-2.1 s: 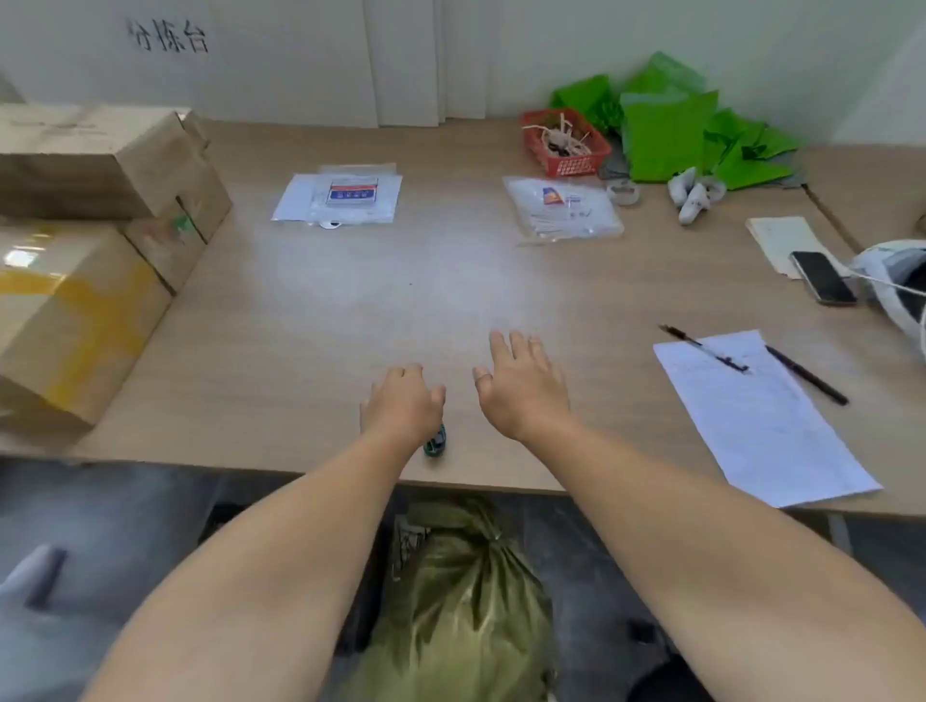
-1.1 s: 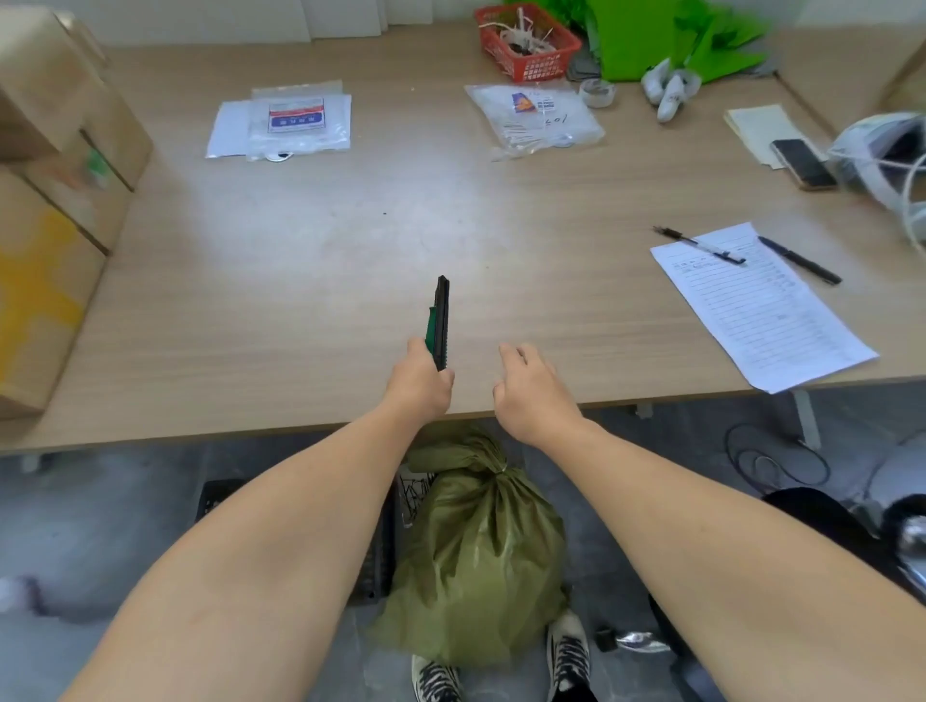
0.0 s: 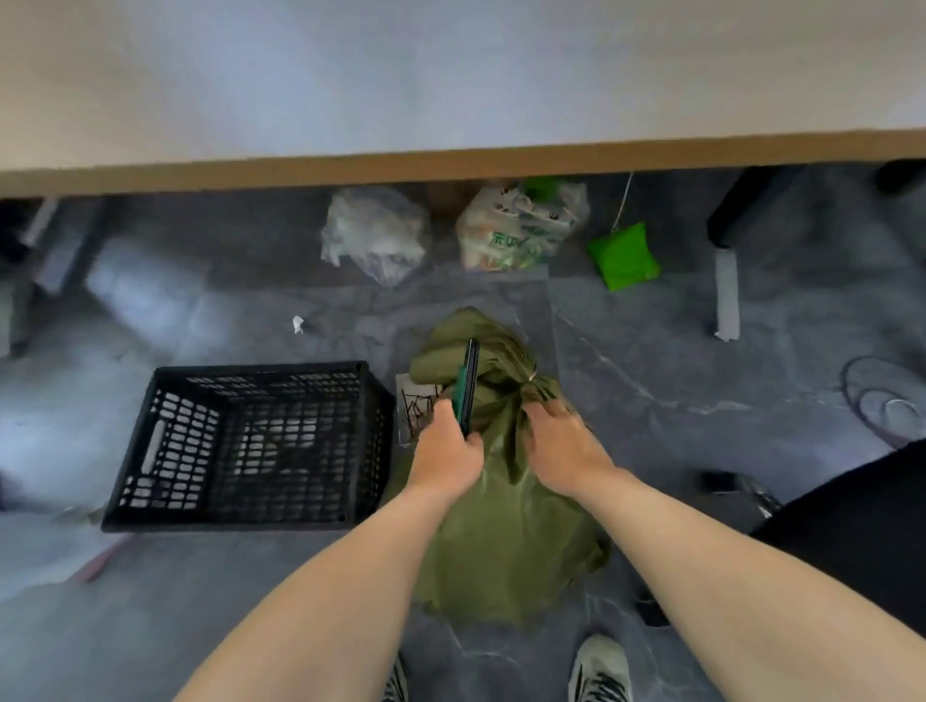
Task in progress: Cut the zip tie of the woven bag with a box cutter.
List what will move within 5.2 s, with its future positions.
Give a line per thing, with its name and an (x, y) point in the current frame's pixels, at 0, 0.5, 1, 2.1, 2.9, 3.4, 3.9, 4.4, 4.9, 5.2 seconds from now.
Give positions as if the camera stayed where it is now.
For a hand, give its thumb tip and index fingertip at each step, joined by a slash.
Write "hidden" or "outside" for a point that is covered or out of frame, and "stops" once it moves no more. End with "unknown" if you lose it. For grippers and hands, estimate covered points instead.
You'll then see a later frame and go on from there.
green and black box cutter: (464, 392) (467, 396) (467, 396) (493, 447) (495, 442) (496, 443) (501, 442) (495, 439) (492, 451) (491, 455)
olive green woven bag: (499, 499) (499, 499) (502, 476) (508, 504) (503, 509) (503, 506) (501, 508) (502, 507) (505, 514) (507, 513)
left hand: (474, 429)/(463, 411) (472, 421)/(463, 408) (471, 418)/(462, 391) (487, 456)/(487, 423) (489, 453)/(489, 427) (493, 452)/(494, 428) (497, 452)/(507, 446) (490, 446)/(486, 415) (496, 457)/(493, 442) (494, 457)/(502, 428)
right hand: (527, 428)/(525, 406) (514, 398)/(520, 383) (518, 380)/(542, 360) (539, 389)/(551, 402) (541, 389)/(556, 408) (544, 388)/(546, 390) (551, 388)/(559, 405) (544, 382)/(552, 397) (529, 389)/(545, 399) (529, 395)/(542, 401)

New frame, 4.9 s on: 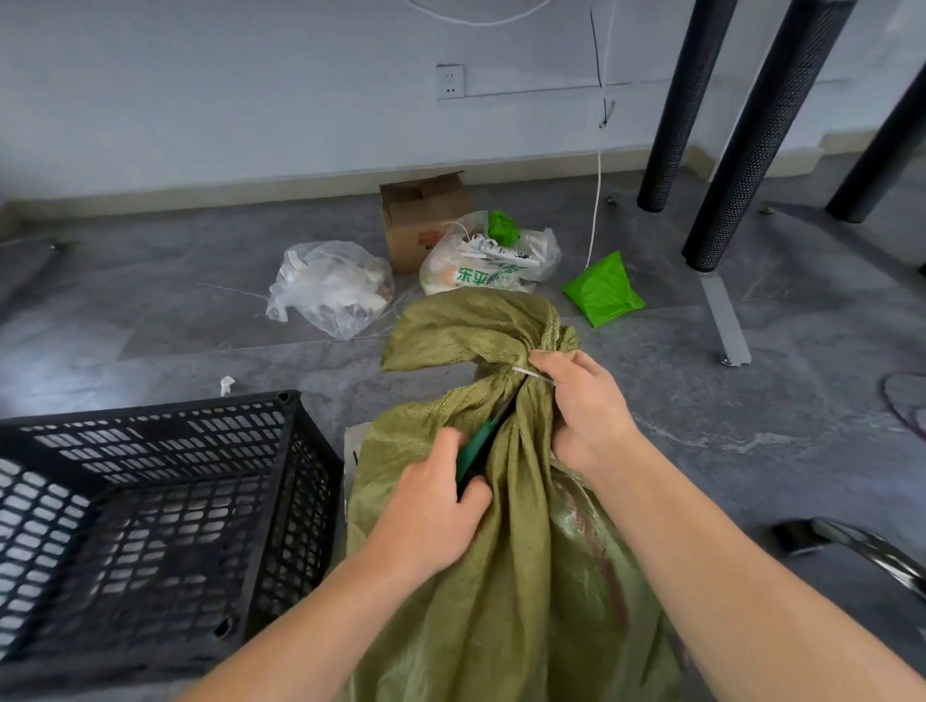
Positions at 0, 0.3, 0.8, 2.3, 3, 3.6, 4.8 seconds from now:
green and black box cutter: (476, 450) (474, 452) (485, 427) (493, 397) (473, 397) (416, 380) (490, 381)
olive green woven bag: (509, 543) (512, 544) (501, 553) (505, 538) (501, 528) (502, 527) (532, 533)
white zip tie: (531, 373) (531, 373) (531, 373) (531, 373) (531, 373) (531, 373) (571, 337)
left hand: (484, 469)/(478, 446) (481, 466)/(489, 419) (494, 443)/(499, 459) (505, 417)/(522, 411) (474, 439)/(482, 406) (429, 427)/(435, 401) (516, 390)/(511, 380)
right hand: (523, 360)/(550, 368) (524, 372)/(545, 373) (549, 367)/(546, 370) (536, 356)/(526, 365) (521, 352)/(525, 366) (572, 336)/(571, 350) (557, 344)/(560, 344)

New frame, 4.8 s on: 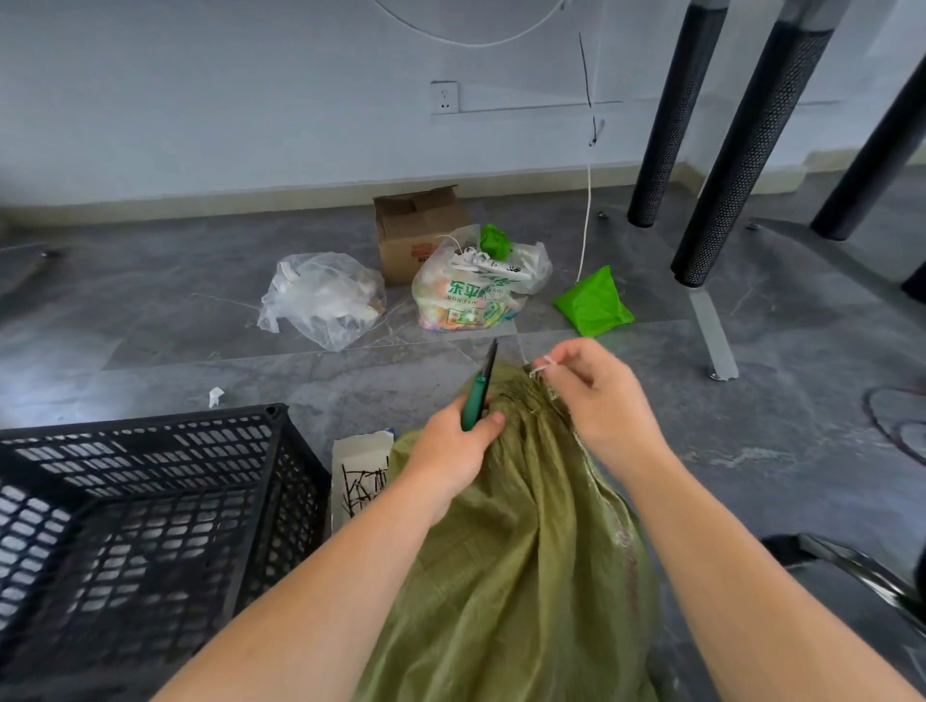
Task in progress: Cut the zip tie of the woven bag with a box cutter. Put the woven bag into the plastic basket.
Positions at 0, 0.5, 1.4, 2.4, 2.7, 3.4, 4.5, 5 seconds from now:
green and black box cutter: (476, 398) (463, 383) (346, 459) (390, 574) (354, 586) (363, 599) (346, 625) (346, 625)
olive green woven bag: (521, 550) (521, 550) (454, 562) (493, 618) (493, 625) (484, 602) (492, 630) (375, 459)
white zip tie: (543, 366) (490, 363) hidden hidden hidden hidden hidden hidden
left hand: (502, 407)/(497, 397) (493, 394)/(493, 404) (355, 474)/(351, 484) (410, 574)/(411, 591) (367, 606)/(347, 610) (363, 639)/(342, 616) (363, 674)/(367, 664) (216, 548)/(246, 545)
right hand: (542, 362)/(545, 362) (507, 383)/(523, 347) (478, 462)/(473, 436) (517, 439)/(515, 413) (510, 454)/(509, 424) (495, 459)/(498, 432) (495, 496)/(464, 444) (518, 357)/(508, 303)

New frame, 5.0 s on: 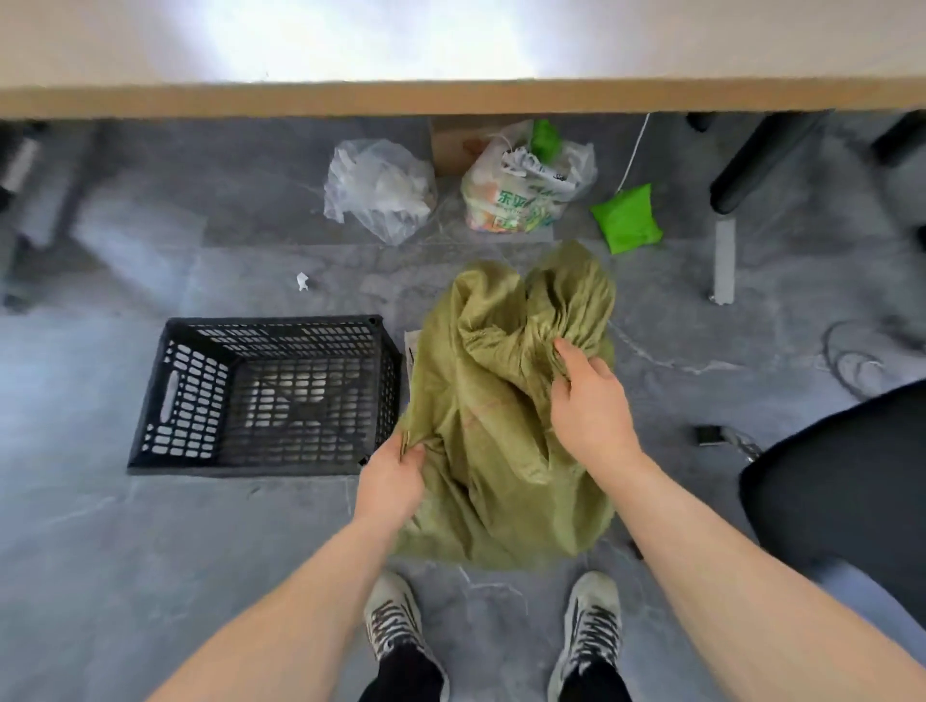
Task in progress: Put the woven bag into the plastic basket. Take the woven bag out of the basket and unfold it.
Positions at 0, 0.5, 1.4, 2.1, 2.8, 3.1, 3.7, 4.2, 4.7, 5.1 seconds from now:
olive green woven bag: (499, 427) (260, 436) outside (34, 370) (126, 387) (161, 397) (178, 393) (95, 373) (59, 364) (11, 359)
left hand: (417, 441)/(421, 436) (91, 415)/(110, 446) outside (182, 321)/(192, 289) (113, 373)/(127, 358) (114, 367)/(128, 346) (65, 391)/(79, 401) outside outside outside
right hand: (562, 376)/(560, 335) (372, 350)/(377, 295) (127, 391)/(178, 374) (207, 312)/(203, 309) (260, 326)/(249, 327) (254, 380)/(276, 362) (304, 371)/(312, 362) (297, 312)/(290, 300) (283, 303)/(268, 290) (241, 274)/(238, 258)

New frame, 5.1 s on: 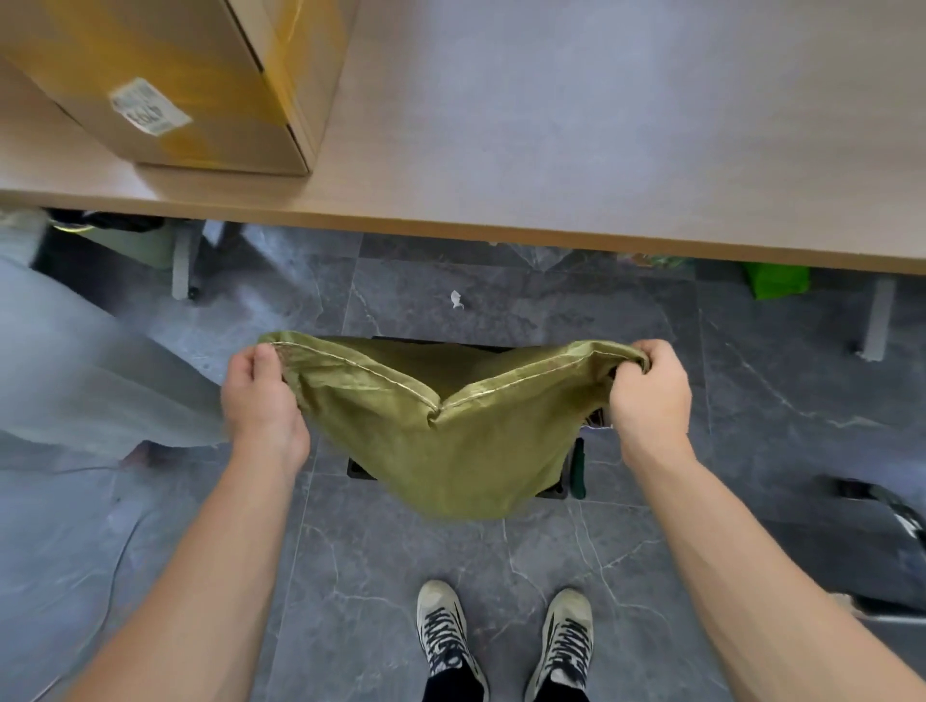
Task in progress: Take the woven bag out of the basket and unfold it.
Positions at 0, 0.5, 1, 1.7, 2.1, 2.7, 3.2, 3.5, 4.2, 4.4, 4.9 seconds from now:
olive green woven bag: (456, 427) (462, 432) (462, 431) (461, 422) (444, 403) (438, 380) (445, 388) (451, 380) (453, 370) (439, 344) (428, 342)
left hand: (264, 349)/(280, 352) (320, 329)/(333, 336) (325, 318)/(342, 328) (325, 312)/(342, 321) (188, 342)/(207, 343) (153, 324)/(180, 323) (231, 300)/(257, 303) (219, 276)/(245, 277) (190, 263)/(219, 264) (124, 235)/(157, 241) (114, 198)/(149, 210)
right hand: (639, 373)/(622, 354) (570, 359)/(556, 343) (559, 346)/(547, 340) (556, 332)/(545, 325) (660, 335)/(653, 322) (693, 320)/(690, 300) (634, 316)/(624, 301) (636, 307)/(625, 289) (665, 295)/(658, 280) (683, 278)/(678, 265) (653, 260)/(641, 250)

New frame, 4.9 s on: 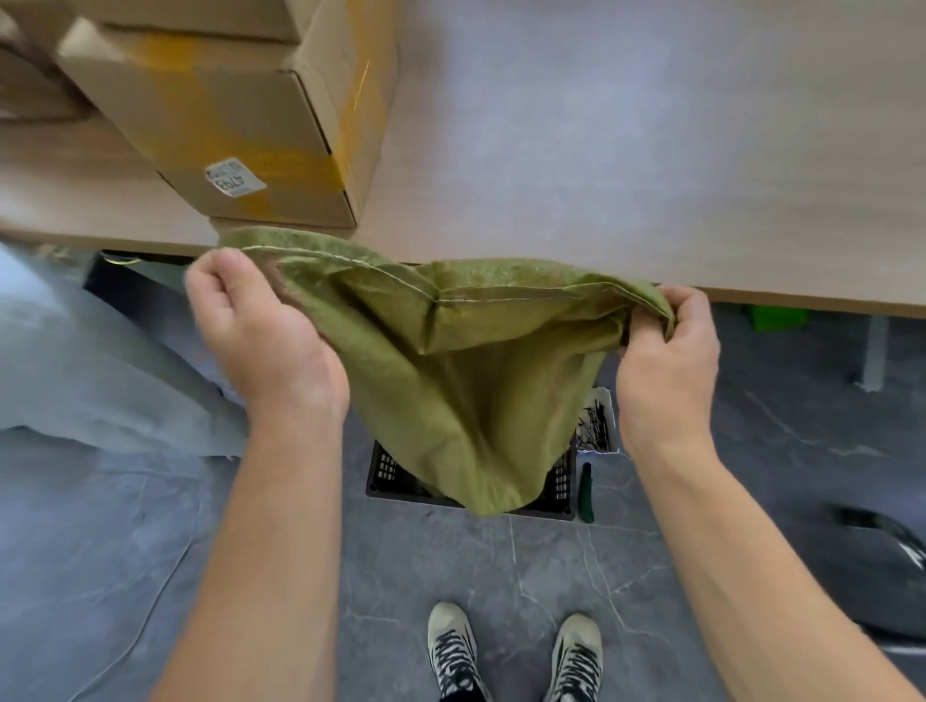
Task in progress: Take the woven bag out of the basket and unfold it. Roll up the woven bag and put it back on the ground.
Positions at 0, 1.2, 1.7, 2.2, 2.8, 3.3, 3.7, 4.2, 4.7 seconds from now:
olive green woven bag: (460, 369) (451, 373) (457, 355) (470, 328) (425, 290) (461, 316) hidden hidden hidden
left hand: (232, 260)/(261, 270) (155, 143)/(190, 149) outside unknown
right hand: (640, 304)/(630, 297) (664, 224)/(647, 218) (780, 157)/(751, 156) (914, 51)/(874, 63) outside outside unknown

